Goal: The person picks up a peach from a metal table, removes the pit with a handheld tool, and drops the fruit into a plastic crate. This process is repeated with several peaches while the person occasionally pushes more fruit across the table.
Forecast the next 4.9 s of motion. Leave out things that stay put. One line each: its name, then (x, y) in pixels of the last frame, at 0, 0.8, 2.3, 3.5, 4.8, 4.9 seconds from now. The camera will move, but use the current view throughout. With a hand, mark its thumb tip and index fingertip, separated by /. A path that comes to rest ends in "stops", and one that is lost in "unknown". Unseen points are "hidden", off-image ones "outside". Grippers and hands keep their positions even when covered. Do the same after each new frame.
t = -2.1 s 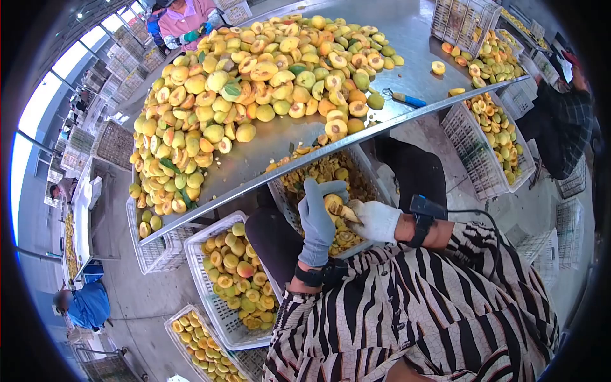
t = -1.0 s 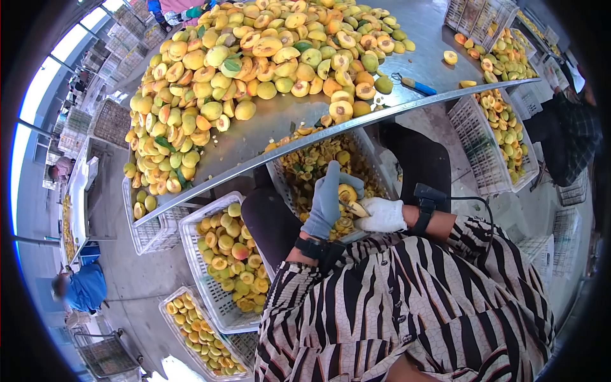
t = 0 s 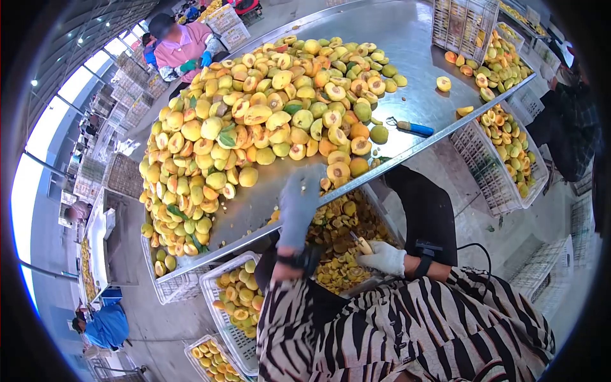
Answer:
wooden-handled pitting tool: (363, 245) (348, 249) (348, 260) (348, 271) (355, 249) (357, 249)
yellow peach half: (338, 173) (315, 249) (328, 259) (335, 266) hidden hidden
left hand: (315, 182)/(305, 175) (327, 245)/(313, 232) (339, 255)/(334, 240) (338, 254)/(340, 246) (235, 252)/(233, 242) (267, 218)/(262, 210)
right hand: (358, 260)/(361, 260) (351, 265)/(351, 252) (349, 273)/(352, 262) (348, 285)/(349, 278) (355, 263)/(358, 257) (355, 262)/(359, 258)

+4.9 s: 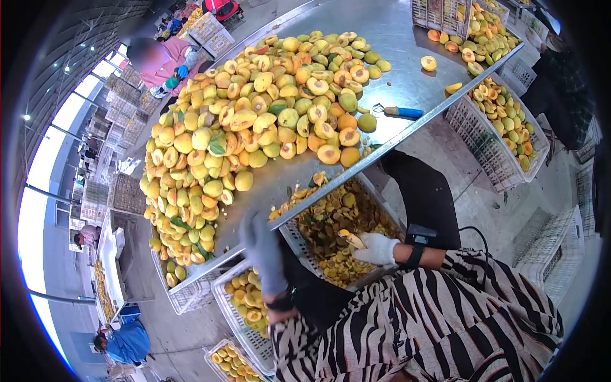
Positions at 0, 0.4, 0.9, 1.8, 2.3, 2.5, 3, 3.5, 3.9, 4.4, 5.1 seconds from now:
wooden-handled pitting tool: (355, 241) (372, 227) (350, 232) (350, 254) (354, 266) (357, 271) (367, 230) (372, 230) (385, 226) (341, 246) (343, 262)
yellow peach half: (328, 154) (329, 149) (297, 241) (324, 257) (337, 257) (340, 260) (266, 295) hidden hidden hidden hidden
orange-yellow peach half: (350, 157) (350, 157) (350, 157) (350, 157) (350, 157) (350, 157) (350, 157) (350, 157) (334, 192) (306, 249) (323, 264)
left hand: (260, 220)/(256, 212) (331, 146)/(308, 141) (285, 233)/(291, 224) (323, 248)/(333, 240) (313, 239)/(342, 242) (316, 238)/(345, 247) (268, 287)/(264, 279) (349, 156)/(340, 158) (345, 150)/(333, 148) (284, 235)/(301, 229) (331, 259)/(316, 244)
right hand: (355, 255)/(359, 250) (368, 241)/(371, 236) (350, 248)/(354, 235) (352, 271)/(352, 260) (349, 281)/(357, 278) (361, 287)/(364, 284) (367, 245)/(378, 246) (370, 249)/(374, 250) (382, 244)/(385, 243) (346, 265)/(346, 250) (349, 272)/(352, 260)

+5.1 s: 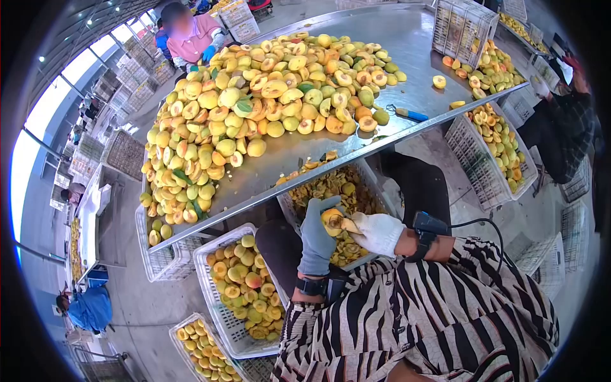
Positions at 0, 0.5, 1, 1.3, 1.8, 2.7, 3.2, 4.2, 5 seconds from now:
wooden-handled pitting tool: (348, 225) (356, 226) (355, 224) (361, 210) (352, 226) (357, 233) (360, 245) (361, 204) (344, 207)
greenish-yellow peach half: (275, 129) (275, 129) (275, 129) (275, 129) (275, 129) (275, 129) (275, 129) hidden (313, 202)
left hand: (340, 218)/(330, 199) (325, 202)/(349, 209) (328, 201)/(336, 196) (333, 208)/(332, 196) (329, 207)/(336, 195) (327, 197)/(350, 212) (332, 198)/(341, 203) (281, 122)/(265, 122) (300, 189)/(312, 182)
right hand: (353, 236)/(357, 226) (365, 230)/(366, 225) (358, 234)/(362, 224) (361, 225)/(366, 215) (355, 237)/(360, 226) (352, 250)/(357, 248) (361, 261)/(358, 255) (358, 215)/(361, 217) (347, 221)/(346, 208)

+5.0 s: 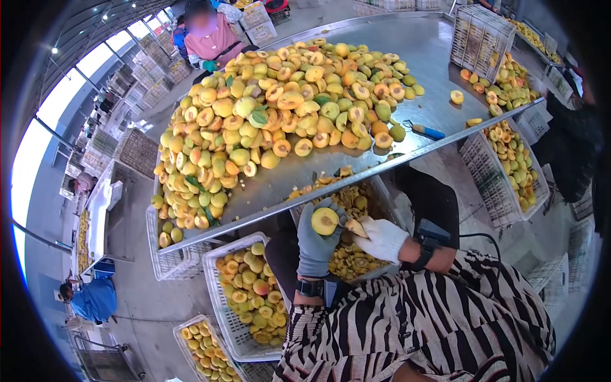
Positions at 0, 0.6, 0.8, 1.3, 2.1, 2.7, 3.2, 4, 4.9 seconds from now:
wooden-handled pitting tool: (355, 227) (362, 246) (362, 241) (361, 252) (367, 218) (363, 216) (375, 229) (376, 241) (370, 244)
greenish-yellow peach half: (325, 221) (347, 242) (345, 236) (348, 241) hidden hidden hidden hidden hidden
yellow peach half: (270, 159) (270, 159) (270, 159) (270, 159) (270, 159) (283, 191) (275, 189) (319, 244) (352, 242)
left hand: (313, 208)/(325, 200) (337, 219)/(361, 229) (328, 225)/(352, 217) (335, 217)/(360, 230) (238, 217)/(238, 214) (286, 169)/(274, 161) (288, 188)/(275, 181) (334, 242)/(314, 228) (363, 245)/(351, 225)
right hand: (357, 241)/(357, 228) (369, 257)/(371, 247) (365, 255)/(367, 245) (360, 268)/(369, 271) (364, 231)/(370, 237) (357, 229)/(361, 233) (368, 244)/(371, 249) (372, 252)/(377, 254) (374, 253)/(377, 242)

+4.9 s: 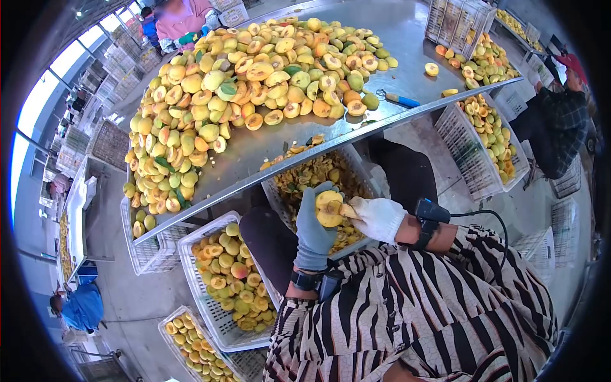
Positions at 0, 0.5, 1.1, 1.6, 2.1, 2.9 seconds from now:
left hand: (341, 211)/(327, 190) (341, 196)/(334, 181) (313, 195)/(324, 189) (309, 187)/(335, 188) (316, 182)/(341, 188) (211, 248)/(207, 239)
right hand: (354, 220)/(356, 209) (352, 223)/(354, 216) (338, 233)/(336, 228) (343, 236)/(340, 232) (343, 235)/(347, 239) (351, 214)/(362, 216)

